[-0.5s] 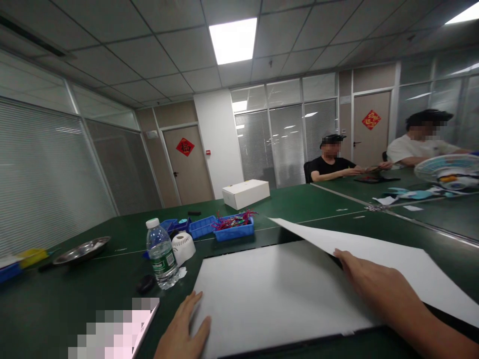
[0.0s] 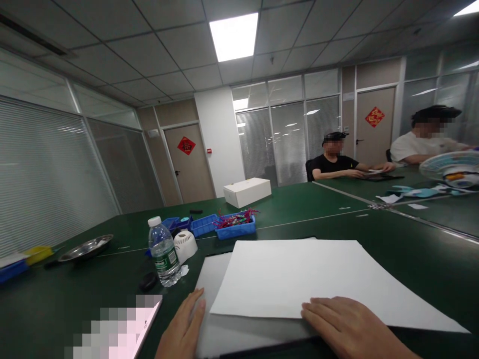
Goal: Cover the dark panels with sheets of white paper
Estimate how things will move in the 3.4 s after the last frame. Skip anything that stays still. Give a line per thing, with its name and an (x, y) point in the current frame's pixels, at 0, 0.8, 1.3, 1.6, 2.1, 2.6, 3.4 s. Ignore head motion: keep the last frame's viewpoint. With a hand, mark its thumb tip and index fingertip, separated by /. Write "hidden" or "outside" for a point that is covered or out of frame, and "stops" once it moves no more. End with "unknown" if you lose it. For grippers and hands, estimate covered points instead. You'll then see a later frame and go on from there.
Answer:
white paper sheet: (311, 279) (273, 288) (271, 288) (272, 286) (272, 277) (273, 272) (275, 276)
black-edged panel with gray face: (254, 332) hidden hidden hidden (296, 322) (299, 314) (301, 315)
left hand: (199, 300)/(201, 291) (193, 330)/(200, 291) (202, 323)/(204, 295) (209, 325)/(208, 298) (211, 327)/(210, 298) stops
right hand: (326, 323)/(303, 315) (336, 278)/(336, 273) (333, 283)/(329, 269) (336, 270)/(331, 260) (361, 257)/(350, 234) (358, 251)/(343, 236) (361, 262)/(355, 266)

